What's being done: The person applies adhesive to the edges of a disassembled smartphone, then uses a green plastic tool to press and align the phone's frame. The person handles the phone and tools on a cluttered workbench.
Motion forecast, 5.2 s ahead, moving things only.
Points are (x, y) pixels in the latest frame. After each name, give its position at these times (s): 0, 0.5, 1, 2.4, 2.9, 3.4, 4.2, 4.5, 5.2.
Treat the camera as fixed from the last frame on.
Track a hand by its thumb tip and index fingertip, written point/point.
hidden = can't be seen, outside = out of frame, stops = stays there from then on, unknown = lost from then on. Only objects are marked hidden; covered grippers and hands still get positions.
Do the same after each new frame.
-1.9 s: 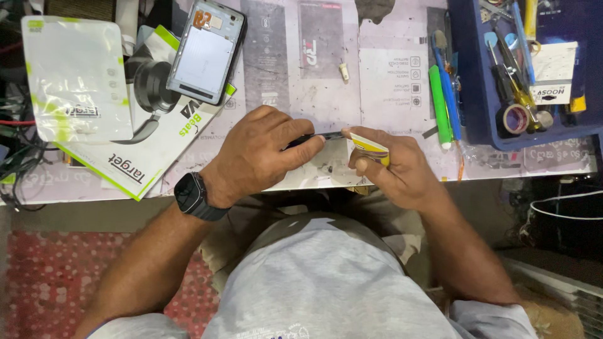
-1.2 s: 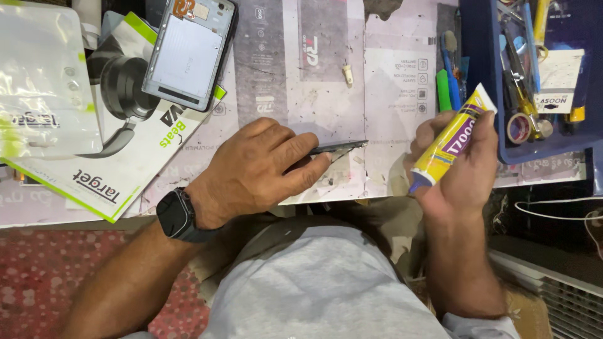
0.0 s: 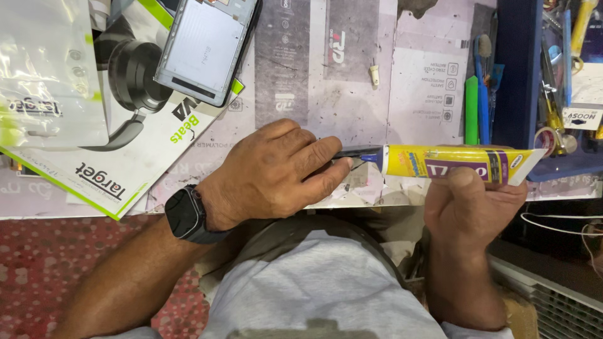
yellow T7000 glue tube: (452, 164) (449, 164) (443, 166) (461, 145) (474, 129) (474, 123) (483, 121) (509, 175) (493, 128)
black smartphone: (337, 155) (338, 155) (336, 155) (351, 154) (355, 155) (352, 153) (352, 155) (384, 191) (354, 161)
left hand: (330, 171)/(345, 161) (327, 173)/(343, 161) (328, 168)/(344, 158) (326, 176)/(348, 159) (325, 178)/(350, 162) (325, 176)/(351, 160) (322, 176)/(346, 164) (357, 202)/(386, 199) (328, 182)/(355, 172)
right hand: (464, 171)/(473, 163) (456, 168)/(470, 163) (455, 168)/(459, 168) (479, 151)/(471, 102) (501, 132)/(484, 95) (497, 120)/(483, 81) (487, 120)/(476, 117) (517, 172)/(498, 159) (480, 136)/(481, 111)

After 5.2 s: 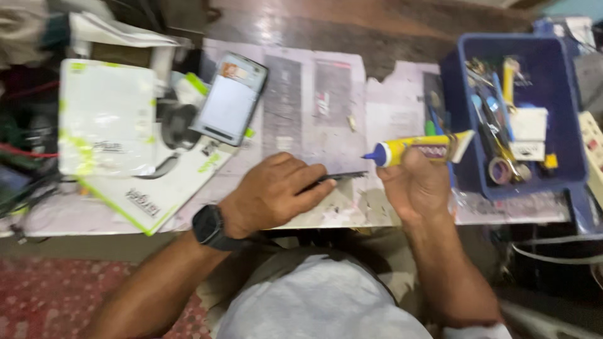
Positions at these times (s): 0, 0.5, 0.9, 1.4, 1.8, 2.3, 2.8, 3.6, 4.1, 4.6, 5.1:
yellow T7000 glue tube: (420, 150) (413, 148) (417, 150) (415, 151) (438, 145) (436, 143) (451, 128) (443, 120) (444, 121) (440, 123) (430, 124)
right hand: (413, 156)/(411, 141) (406, 150)/(403, 140) (399, 147)/(403, 139) (398, 150)/(402, 134) (437, 153)/(427, 115) (456, 123)/(427, 129) (508, 87)/(458, 123) (512, 81)/(462, 112) (511, 86)/(460, 116) (507, 91)/(455, 120) (491, 89)/(446, 119)

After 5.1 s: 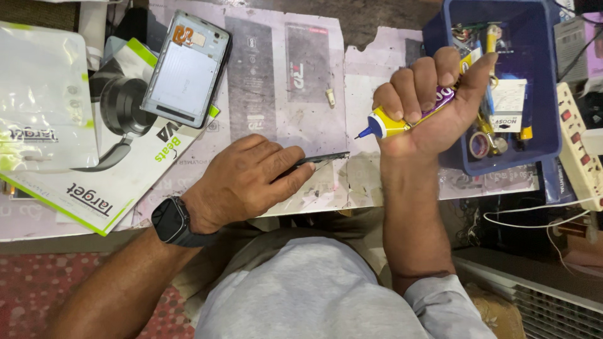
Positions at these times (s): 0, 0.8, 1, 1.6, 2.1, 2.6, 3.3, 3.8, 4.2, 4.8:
yellow T7000 glue tube: (427, 100) (388, 137) (382, 139) (380, 143) (383, 144) (391, 143) (389, 146) stops
black smartphone: (309, 160) (298, 163) (297, 164) (297, 164) (298, 164) stops
right hand: (497, 59)/(446, 95) (454, 108)/(397, 135) (443, 113)/(390, 138) (440, 121)/(388, 141) (442, 127)/(390, 139) (453, 125)/(397, 142) (448, 129)/(394, 145) (448, 134)/(394, 143) (456, 134)/(400, 146) (454, 138)/(397, 150)

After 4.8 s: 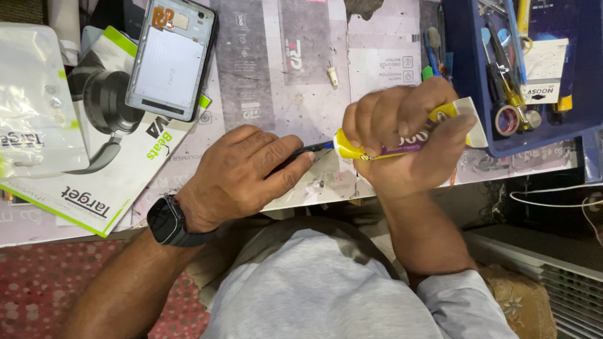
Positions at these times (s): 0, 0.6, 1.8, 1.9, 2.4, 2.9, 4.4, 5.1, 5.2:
yellow T7000 glue tube: (405, 135) (413, 135) (409, 136) (406, 135) (417, 132) (425, 130) (443, 121) (490, 120) (488, 126)
black smartphone: (303, 152) (306, 150) (307, 152) (308, 150) (307, 150) (307, 150) (307, 150) (333, 170) (339, 170)
left hand: (290, 174)/(308, 155) (291, 173)/(309, 156) (290, 174)/(307, 156) (291, 173)/(309, 156) (288, 172)/(308, 156) (287, 171)/(307, 154) (287, 171)/(307, 154) (291, 161)/(301, 160) (297, 160)/(305, 156)
right hand: (479, 121)/(410, 135) (489, 121)/(421, 130) (483, 122)/(415, 130) (476, 122)/(409, 134) (494, 117)/(422, 128) (499, 115)/(428, 125) (524, 105)/(452, 118) (544, 88)/(500, 102) (537, 86)/(499, 106)

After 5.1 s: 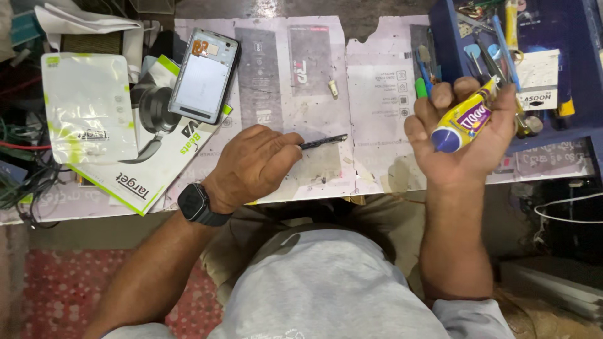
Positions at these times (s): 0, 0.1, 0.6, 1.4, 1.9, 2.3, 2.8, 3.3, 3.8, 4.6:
yellow T7000 glue tube: (466, 118) (466, 123) (444, 119) (436, 110) (450, 114) (464, 114) (436, 123) (427, 122) (429, 124) (443, 130)
black smartphone: (308, 145) (316, 146) (324, 136) (311, 159) stops
small white glue cap: (333, 89) (333, 89) (333, 89) (333, 89) (353, 84) (382, 77) (399, 112) (399, 117) (397, 118) (383, 122)
left hand: (290, 154)/(294, 150) (294, 153)/(297, 146) (297, 142)/(294, 118) (305, 129)/(323, 121) (350, 79)/(346, 81) (402, 93)/(399, 68) (410, 124)/(415, 105) (406, 131)/(414, 109) (404, 130)/(410, 110) (399, 135)/(399, 118)
right hand: (513, 87)/(467, 99) (507, 86)/(466, 102) (453, 112)/(445, 101) (445, 111)/(430, 91) (468, 115)/(445, 92) (481, 125)/(462, 87) (456, 127)/(431, 104) (449, 125)/(422, 102) (452, 122)/(424, 100) (453, 136)/(437, 102)

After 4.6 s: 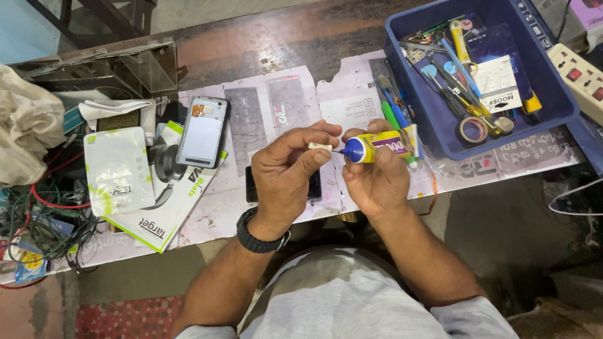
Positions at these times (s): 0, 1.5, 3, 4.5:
yellow T7000 glue tube: (380, 146) (387, 165) (473, 109) hidden
black smartphone: (252, 185) (252, 185) (292, 187) (271, 186)
small white glue cap: (320, 147) (324, 153) (441, 157) hidden
left hand: (329, 155)/(329, 142) (326, 153)/(323, 158) (272, 211)/(275, 181) (262, 212)/(267, 164)
right hand: (386, 149)/(372, 124) (355, 170)/(380, 142) (457, 114)/(465, 115) (330, 209)/(312, 170)

